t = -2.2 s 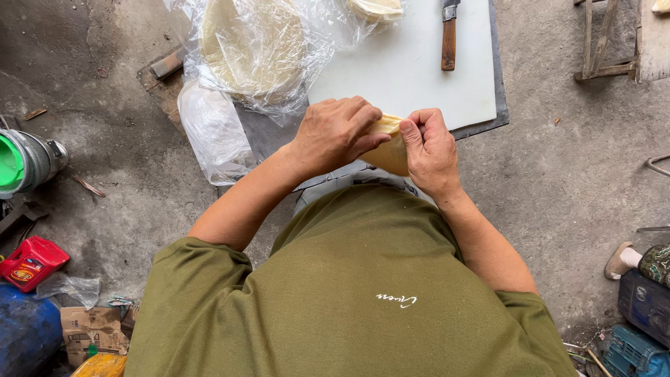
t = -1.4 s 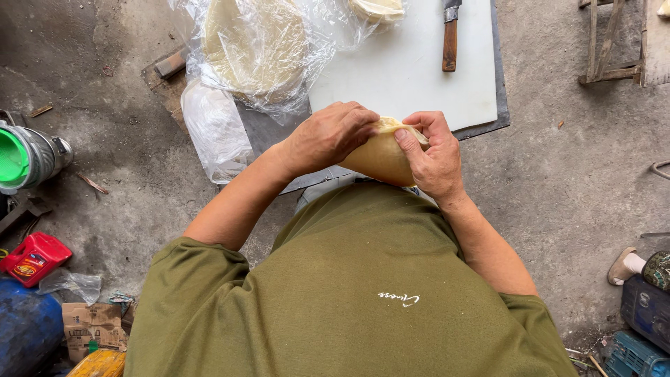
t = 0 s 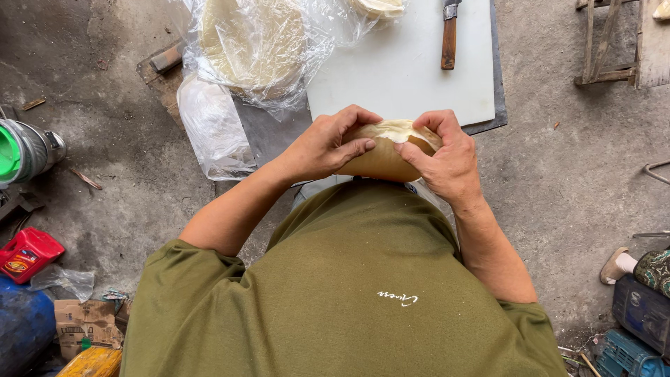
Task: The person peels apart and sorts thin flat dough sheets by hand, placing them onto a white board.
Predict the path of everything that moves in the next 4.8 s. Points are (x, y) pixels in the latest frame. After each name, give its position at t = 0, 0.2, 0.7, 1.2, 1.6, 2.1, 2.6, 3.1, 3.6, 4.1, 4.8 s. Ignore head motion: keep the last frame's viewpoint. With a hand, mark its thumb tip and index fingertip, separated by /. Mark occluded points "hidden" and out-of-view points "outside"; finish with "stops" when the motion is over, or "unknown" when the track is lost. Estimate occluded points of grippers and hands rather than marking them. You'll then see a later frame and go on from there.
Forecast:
thick stack of round dough sheets: (385, 152) (390, 155) (392, 160) (392, 158) (392, 159) (389, 159) (384, 150) (378, 159) (380, 142) (383, 101) (377, 118)
left hand: (374, 145)/(377, 122) (388, 152)/(392, 130) (392, 143)/(392, 130) (398, 164)/(398, 123) (386, 148)/(386, 132) (388, 140)/(386, 137) (374, 124)/(377, 134) (379, 145)/(377, 137) (366, 121)/(369, 126) (378, 133)/(381, 126) (386, 141)/(379, 141)
right hand: (400, 144)/(420, 126) (393, 143)/(408, 131) (395, 140)/(407, 127) (400, 131)/(409, 134) (402, 151)/(413, 142) (407, 143)/(413, 139) (424, 144)/(414, 127) (392, 134)/(395, 140) (412, 113)/(432, 87) (386, 132)/(392, 110) (396, 135)/(395, 131)

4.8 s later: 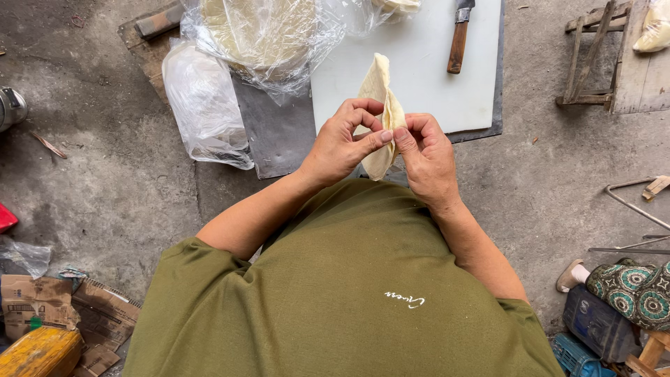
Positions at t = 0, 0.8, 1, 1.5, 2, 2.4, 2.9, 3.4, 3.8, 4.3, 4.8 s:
thick stack of round dough sheets: (381, 113) (379, 110) (382, 113) (390, 109) (380, 108) (367, 106) (368, 103) (368, 104) (373, 106) (380, 112) (385, 113)
small stack of round dough sheets: hidden hidden hidden hidden (505, 122) (491, 116) hidden hidden hidden hidden hidden
left hand: (389, 136)/(380, 136) (371, 113)/(367, 115) (379, 116)/(383, 100) (366, 91)/(381, 89) (345, 91)/(355, 98) (338, 88)/(332, 89) (317, 79)/(337, 80) (331, 93)/(341, 95) (351, 102)/(356, 103) (362, 107)/(368, 109) (376, 106)/(379, 109)
right hand: (399, 131)/(396, 127) (406, 120)/(415, 120) (395, 117)/(406, 92) (431, 96)/(432, 95) (552, 135)/(552, 133) (541, 123)/(541, 124) (400, 93)/(401, 91) (392, 93)/(403, 86) (369, 102)/(376, 96) (391, 104)/(390, 107) (380, 99)/(386, 100)

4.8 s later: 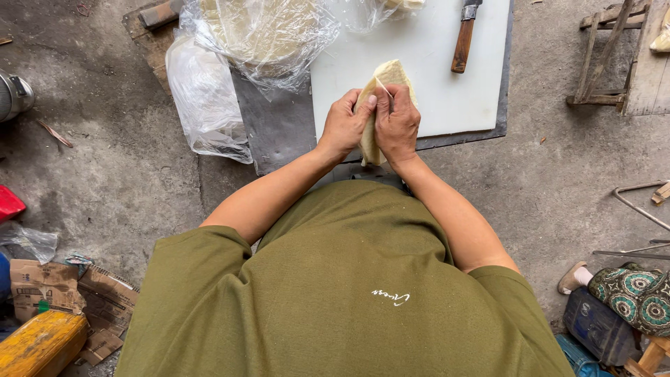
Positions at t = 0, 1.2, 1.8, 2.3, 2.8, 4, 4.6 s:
thick stack of round dough sheets: (383, 105) (343, 93) (330, 95) (325, 92) (324, 94) (314, 92) (313, 91)
thin translucent dough sheet: hidden (487, 126) (411, 72) (407, 76) (407, 80) (412, 56) (302, 50)
wooden-handled knife: (467, 23) (467, 23) (467, 23) (478, 1) outside stops
left hand: (374, 97)/(378, 100) (315, 76)/(321, 78) (299, 77)/(293, 77) (293, 90)/(276, 73) (293, 94)/(270, 79) (281, 93)/(273, 87) (265, 90)/(282, 83)
right hand: (379, 90)/(385, 91) (548, 111)/(534, 116) (384, 113)/(392, 105) (459, 29)/(477, 9) (447, 77)/(454, 78) (373, 89)/(376, 81) (364, 102)/(369, 98)

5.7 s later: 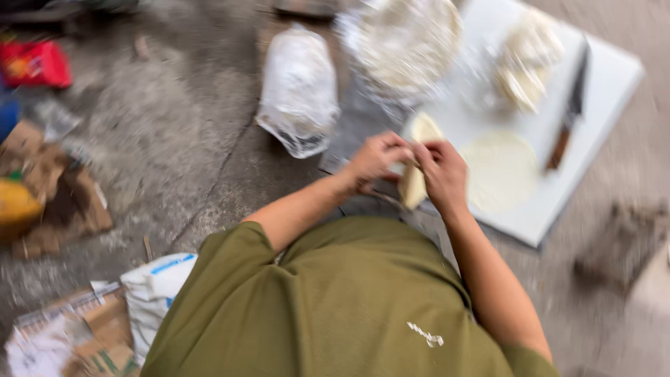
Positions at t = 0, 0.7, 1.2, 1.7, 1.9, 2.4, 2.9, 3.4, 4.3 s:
thick stack of round dough sheets: (419, 159) (421, 106) (393, 106) (390, 94) (395, 98) (402, 101) (417, 101) outside (400, 59)
layered pale dough sheet: hidden hidden hidden hidden hidden hidden hidden (340, 115) (365, 115)
left hand: (409, 151)/(410, 150) (408, 112)/(410, 113) (381, 123)/(383, 124) (386, 122)/(385, 120) (389, 124)/(385, 122) (390, 125)/(387, 125) (379, 112)/(379, 114) (321, 126)/(323, 121) (372, 126)/(378, 122)
right hand: (418, 146)/(421, 148) (402, 130)/(404, 124) (383, 136)/(387, 127) (388, 127)/(395, 125) (395, 125)/(400, 124) (396, 121)/(399, 109) (421, 111)/(422, 101) (466, 66)/(477, 48) (380, 122)/(381, 117)

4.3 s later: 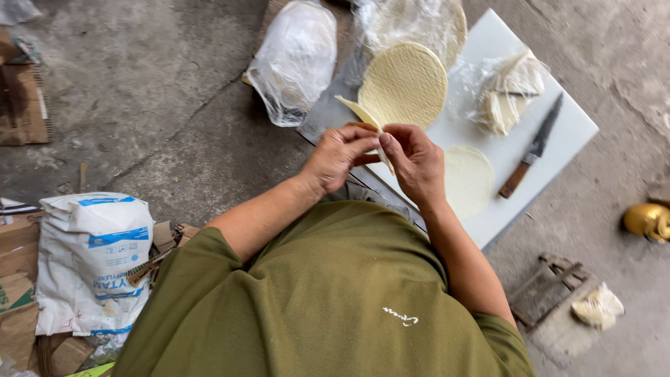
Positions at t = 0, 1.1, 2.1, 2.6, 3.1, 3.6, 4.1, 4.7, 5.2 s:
thin stack of round dough sheets: hidden hidden hidden hidden hidden hidden hidden (464, 198) (505, 146)
layered pale dough sheet: (372, 128) (373, 138) (400, 150) (406, 162) (421, 163) (425, 169) (434, 169) (398, 134) (340, 100)
left hand: (373, 140)/(380, 138) (375, 148)/(378, 146) (392, 153)/(392, 148) (406, 134)/(403, 129) (409, 139)/(409, 134) (441, 151)/(440, 147) (445, 148)/(438, 149) (383, 84)/(382, 95) (336, 70)/(341, 80)
right hand: (386, 138)/(386, 133) (389, 142)/(390, 145) (420, 138)/(419, 140) (435, 148)/(434, 145) (454, 150)/(451, 144) (438, 158)/(449, 147) (459, 163)/(454, 155) (508, 202)/(499, 193) (477, 150)/(475, 157)

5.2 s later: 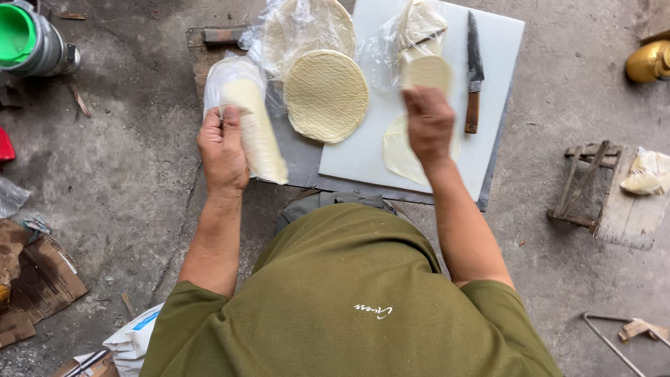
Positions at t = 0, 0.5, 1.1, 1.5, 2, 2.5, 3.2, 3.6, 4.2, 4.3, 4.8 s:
thin stack of round dough sheets: (426, 76) (341, 98) stops
layered pale dough sheet: (252, 131) (310, 130) (338, 133) (348, 139) (349, 136) (353, 146) (345, 148) (345, 149) (353, 150) (350, 152) (354, 140)
left hand: (231, 110)/(242, 114) (306, 124)/(319, 117) (337, 134)/(341, 133) (353, 140)/(355, 141) (361, 151)/(358, 152) (363, 151)/(358, 151) (345, 138)/(341, 142) (351, 140)/(351, 139) (356, 140)/(354, 134) (353, 135)/(352, 134) (360, 137)/(359, 121)
right hand: (406, 94)/(411, 100) (326, 135)/(324, 127) (352, 143)/(351, 133) (358, 148)/(356, 140) (366, 149)/(367, 144) (365, 148)/(367, 145) (361, 138)/(361, 139) (350, 142)/(357, 132) (362, 141)/(361, 139) (363, 142)/(362, 141) (362, 134)/(360, 124)

